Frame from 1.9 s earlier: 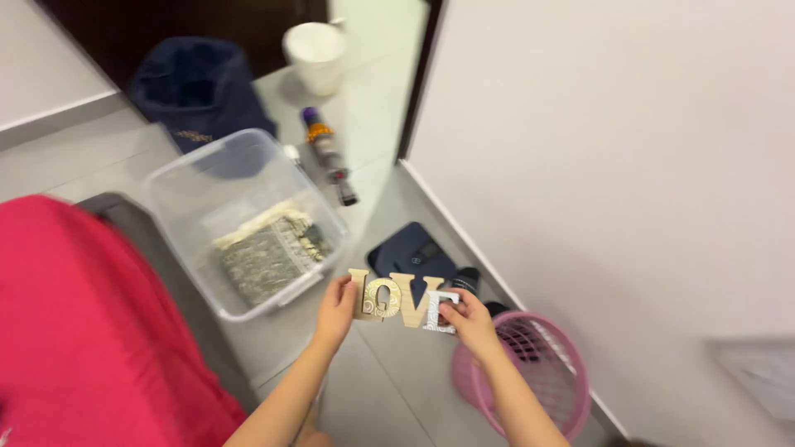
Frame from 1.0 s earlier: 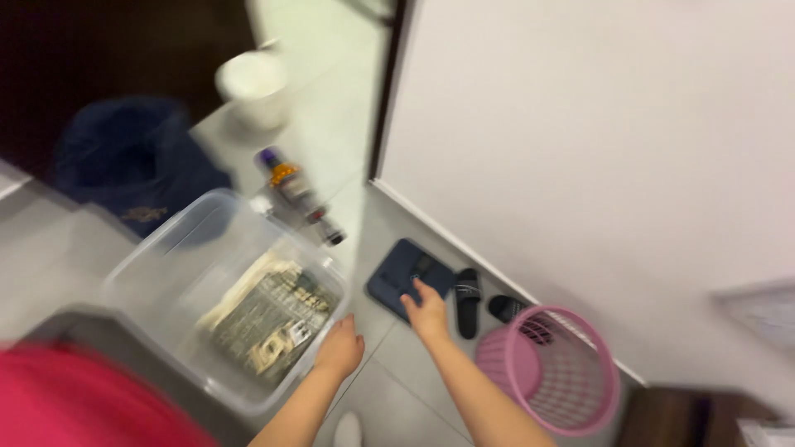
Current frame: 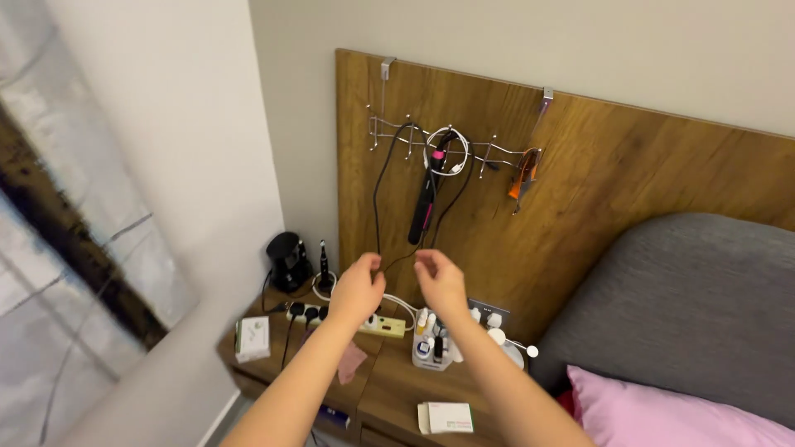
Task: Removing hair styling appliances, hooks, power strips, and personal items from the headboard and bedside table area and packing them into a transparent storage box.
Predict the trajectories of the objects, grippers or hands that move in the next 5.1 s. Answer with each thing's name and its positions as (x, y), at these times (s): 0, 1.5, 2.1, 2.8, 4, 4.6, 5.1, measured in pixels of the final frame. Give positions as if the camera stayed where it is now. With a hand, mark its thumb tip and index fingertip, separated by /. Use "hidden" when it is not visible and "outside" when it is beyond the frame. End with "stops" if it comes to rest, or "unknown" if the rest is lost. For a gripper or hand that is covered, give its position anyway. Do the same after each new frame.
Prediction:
thin black cable: (397, 260) (392, 253) (372, 294) (415, 251) stops
white plug adapter: hidden (472, 314) (472, 314) (472, 314) (474, 324) (472, 305) (443, 306)
white tray of toiletries: (431, 343) (431, 343) (431, 343) (431, 343) (438, 329) (447, 350) (452, 332)
left hand: (381, 273)/(377, 259) (376, 297)/(372, 297) (349, 334)/(353, 330) (340, 324)/(342, 315) (427, 337)/(428, 315) (429, 369)/(424, 349) (438, 319)/(430, 312)
right hand: (418, 263)/(419, 254) (410, 306)/(408, 302) (363, 324)/(363, 323) (364, 312)/(365, 311) (464, 327)/(477, 336) (467, 307)/(468, 315) (439, 308)/(446, 318)

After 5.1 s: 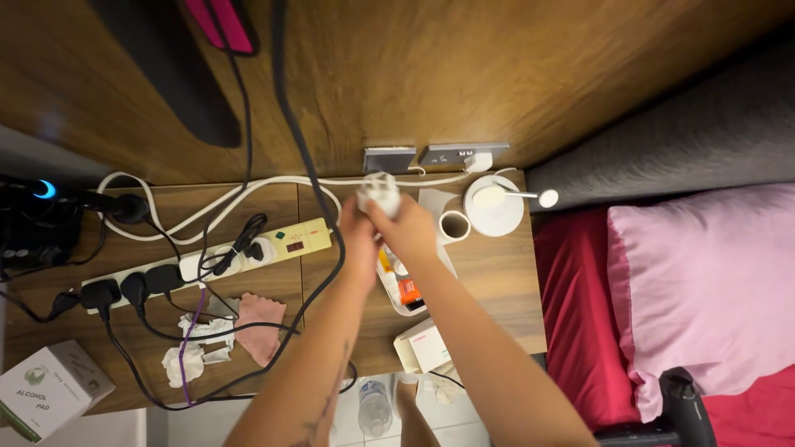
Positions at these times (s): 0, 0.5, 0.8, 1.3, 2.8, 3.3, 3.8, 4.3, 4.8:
white plug adapter: (379, 195) (362, 204) (366, 207) (366, 207) (367, 225) (376, 251) (408, 246) (445, 241) (429, 259)
white power strip plug with cord: (478, 161) (476, 166) (480, 166) (462, 179) (400, 308) (403, 309) (393, 304) (320, 324) (320, 298)
left hand: (377, 217)/(355, 195) (377, 225)/(336, 199) (452, 220)/(460, 177) (416, 249)/(404, 206) (386, 224)/(368, 226) (368, 209)/(364, 205) (369, 201)/(371, 194) (419, 215)/(417, 215) (439, 271)/(440, 255)
right hand: (373, 205)/(391, 210) (467, 166)/(492, 165) (457, 167)/(485, 177) (452, 185)/(478, 171) (384, 320)/(392, 305) (390, 314)/(397, 303) (377, 313)/(394, 299) (322, 339)/(320, 310) (313, 322)/(325, 300)

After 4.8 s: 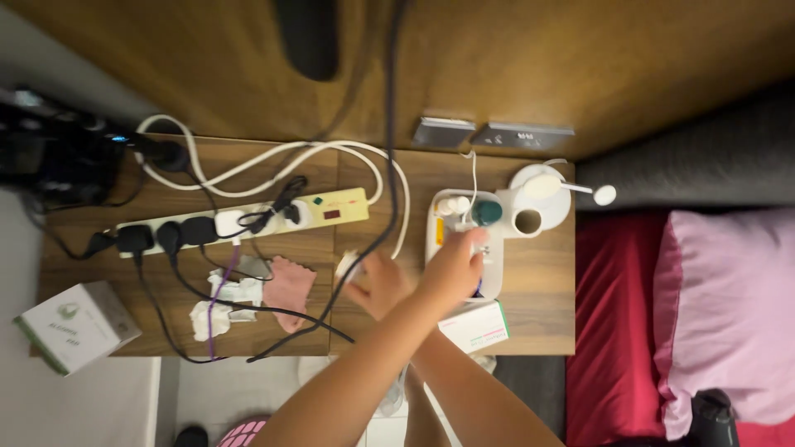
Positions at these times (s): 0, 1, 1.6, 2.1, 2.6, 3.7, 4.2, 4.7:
white power strip plug with cord: (349, 266) (230, 200) stops
black electric toothbrush: (130, 143) (130, 143) (130, 143) (173, 161) (2, 255) outside (8, 276) (8, 276)
left hand: (480, 252)/(483, 236) (211, 288)/(205, 269) (171, 300)/(163, 280) (173, 312)/(182, 298) (86, 279)/(49, 270) (36, 302)/(14, 289) (133, 350)/(110, 344) unknown
right hand: (343, 288)/(357, 267) (378, 277)/(372, 292) (149, 179)/(177, 146) (142, 134)/(165, 155) outside outside (149, 299)/(152, 285) unknown

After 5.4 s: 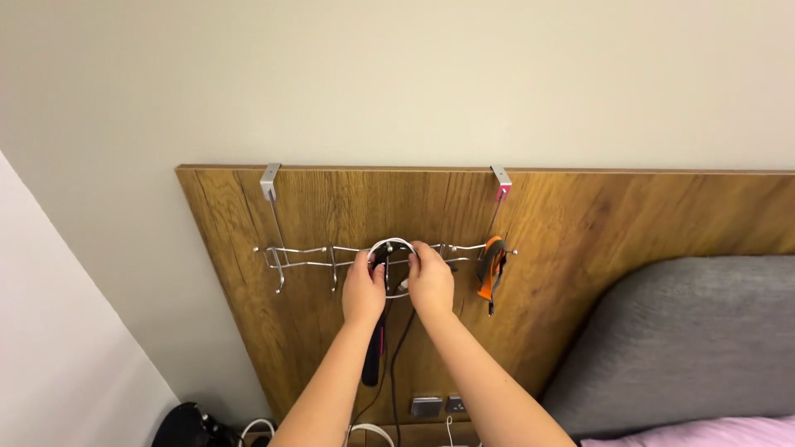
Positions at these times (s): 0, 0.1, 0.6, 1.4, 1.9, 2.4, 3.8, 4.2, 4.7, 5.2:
black and pink hair straightener: (375, 333) (376, 339) (378, 347) (356, 346) (367, 282) outside stops
coiled white cable: (393, 266) (393, 263) (390, 254) (389, 249) (388, 288) (334, 445) hidden hidden hidden outside
thin black cable: (373, 397) (373, 397) (373, 397) (373, 397) (373, 397) (373, 397) (373, 397) (408, 314) (377, 360) outside
left hand: (381, 265)/(373, 258) (379, 266)/(371, 260) (373, 256)/(372, 251) (376, 231)/(375, 250) (376, 269)/(367, 272) outside (387, 367)/(389, 348) (403, 304)/(398, 288) (392, 388)/(393, 377) outside
right hand: (410, 257)/(414, 243) (413, 249)/(414, 241) (408, 238)/(407, 233) (404, 230)/(403, 230) (401, 269)/(398, 266) outside (411, 318)/(411, 309) (411, 268)/(407, 273) (402, 348)/(397, 350) outside

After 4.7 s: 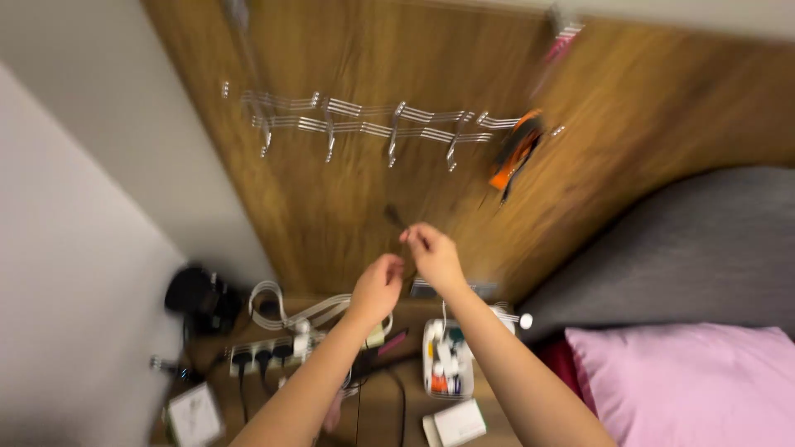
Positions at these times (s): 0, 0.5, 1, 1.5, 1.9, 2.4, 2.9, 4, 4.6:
chrome over-door hook rack: (385, 122) (385, 122) (385, 122) (401, 137) (374, 143) outside outside outside hidden
orange and black strap: (517, 151) (517, 151) (517, 151) (514, 186) (514, 185) (376, 383) outside outside hidden
thin black cable: (402, 233) (384, 331) hidden hidden hidden hidden hidden hidden hidden
left hand: (399, 271)/(401, 261) (331, 390)/(320, 366) (388, 171)/(368, 169) (363, 111)/(351, 119) (341, 133)/(311, 126) outside outside outside unknown
right hand: (415, 232)/(408, 233) (395, 325)/(392, 325) (532, 177)/(577, 167) (539, 126)/(540, 131) (550, 137)/(544, 138) (367, 337)/(356, 332) outside outside unknown

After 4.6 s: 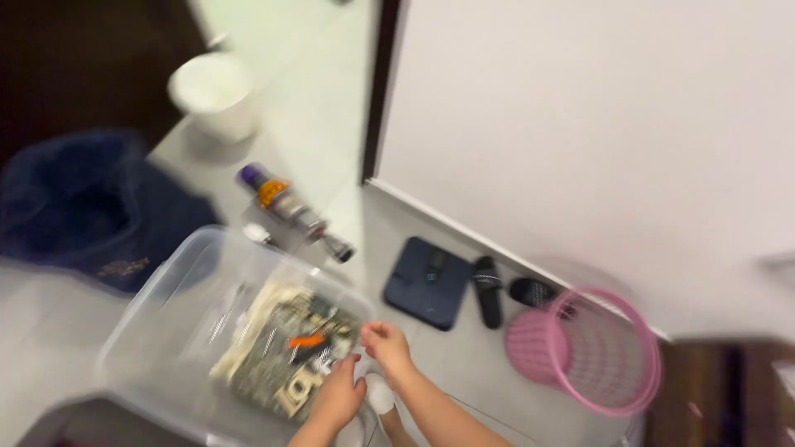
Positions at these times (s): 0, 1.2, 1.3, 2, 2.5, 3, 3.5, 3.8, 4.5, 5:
left hand: (362, 381)/(357, 356) outside outside outside outside outside outside outside outside outside
right hand: (365, 331)/(364, 329) outside outside outside outside outside outside outside outside outside

